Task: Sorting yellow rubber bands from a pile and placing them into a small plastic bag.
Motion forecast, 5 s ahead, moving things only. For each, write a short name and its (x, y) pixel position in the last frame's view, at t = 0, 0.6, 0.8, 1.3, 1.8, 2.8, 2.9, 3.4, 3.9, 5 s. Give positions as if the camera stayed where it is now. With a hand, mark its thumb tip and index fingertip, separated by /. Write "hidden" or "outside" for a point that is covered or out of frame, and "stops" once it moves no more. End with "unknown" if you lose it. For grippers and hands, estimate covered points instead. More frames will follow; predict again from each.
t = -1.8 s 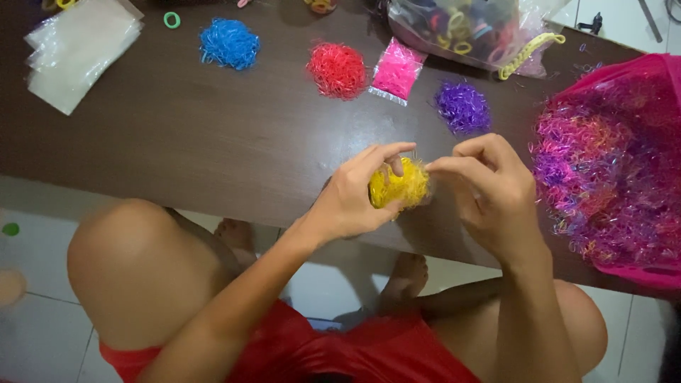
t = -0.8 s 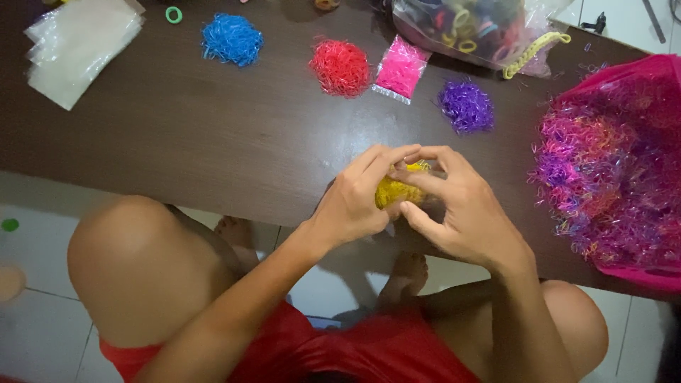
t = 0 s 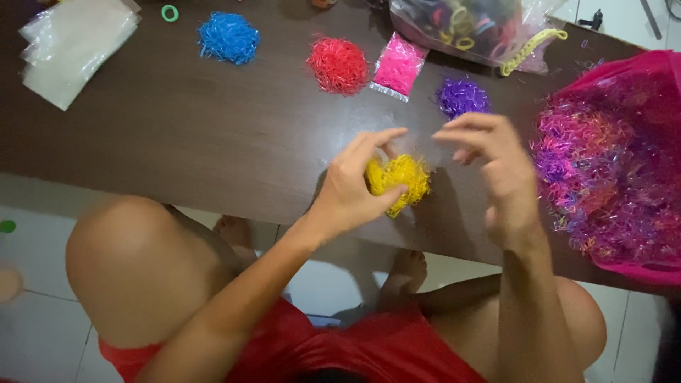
small clear plastic bag with yellow bands: (394, 168) (355, 128) (356, 129) (357, 131) (359, 131) (359, 132) (359, 131) (359, 132) (402, 167) (382, 144)
pinch of yellow rubber bands: hidden (427, 163) (436, 164) (442, 168) (441, 167) (447, 166) (446, 166) (446, 169) (453, 157) hidden
left hand: (397, 187)/(403, 130) (370, 147)/(342, 95) (372, 150)/(344, 96) (374, 154)/(349, 99) (376, 155)/(351, 101) (377, 155)/(353, 101) (376, 156)/(354, 101) (377, 157)/(354, 102) (387, 181)/(397, 132) (388, 176)/(375, 113)
right hand: (482, 161)/(442, 139) (432, 171)/(436, 164) (443, 168)/(449, 169) (457, 179)/(459, 166) (460, 180)/(453, 164) (467, 174)/(459, 156) (462, 183)/(456, 159) (456, 174)/(459, 167) (460, 162)/(461, 155) (448, 187)/(451, 169)

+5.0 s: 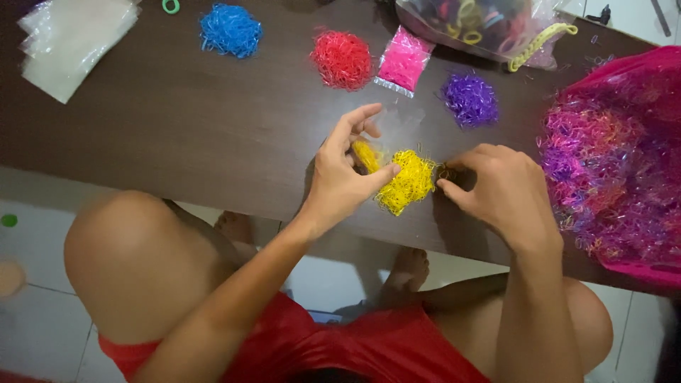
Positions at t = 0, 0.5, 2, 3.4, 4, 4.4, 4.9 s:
small clear plastic bag with yellow bands: (383, 140) (383, 141) (406, 174) (381, 142) stops
pinch of yellow rubber bands: hidden hidden hidden (435, 160) (451, 159) (453, 162) (447, 164)
left hand: (389, 173)/(376, 109) (389, 173)/(376, 109) (399, 191)/(413, 136) (389, 172)/(372, 109) stops
right hand: (450, 185)/(453, 166) (457, 184)/(452, 171) (431, 184)/(429, 168) (447, 172)/(442, 152) (467, 165)/(467, 159) (471, 165)/(469, 155) (465, 166)/(458, 157)

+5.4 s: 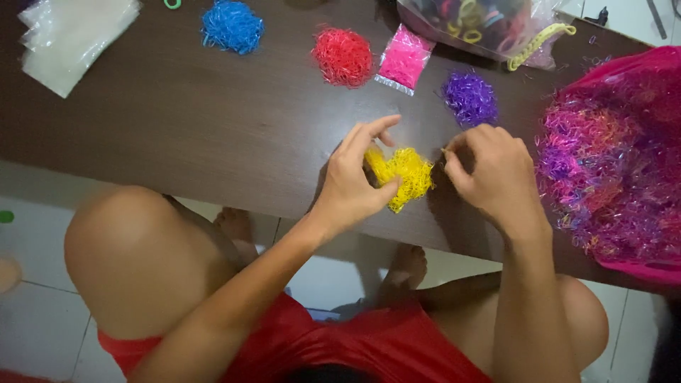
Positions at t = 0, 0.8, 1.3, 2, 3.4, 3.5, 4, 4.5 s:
small clear plastic bag with yellow bands: (394, 155) (407, 172) (432, 160) (422, 176) (420, 173) (417, 175) (419, 173) (424, 170)
left hand: (394, 182)/(395, 119) (399, 188)/(410, 131) (408, 185)/(414, 133) (413, 196)/(421, 181) (411, 188)/(416, 169) (411, 192)/(412, 174) (401, 171)/(406, 170) (404, 177)/(407, 145)
right hand: (452, 157)/(455, 152) (435, 192)/(431, 169) (444, 181)/(444, 166) (435, 186)/(432, 184) (445, 181)/(443, 176) (446, 182)/(445, 177) (445, 183)/(442, 176) (449, 176)/(448, 174)

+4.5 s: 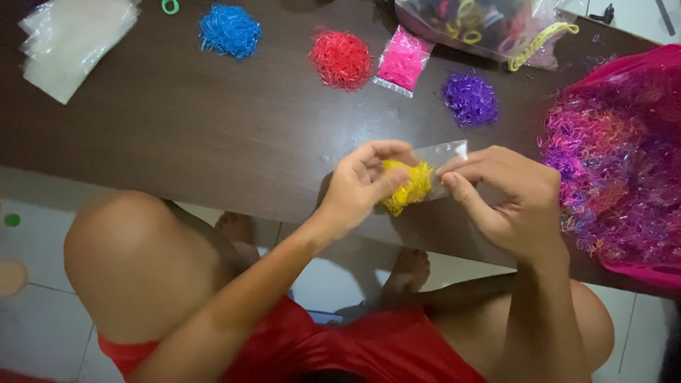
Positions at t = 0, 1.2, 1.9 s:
small clear plastic bag with yellow bands: (424, 173) (367, 125) (368, 127)
left hand: (404, 180)/(407, 148) (374, 158)/(355, 100) (375, 161)/(357, 103)
right hand: (448, 179)/(447, 177) (458, 165)/(460, 156) (464, 167)/(466, 161)

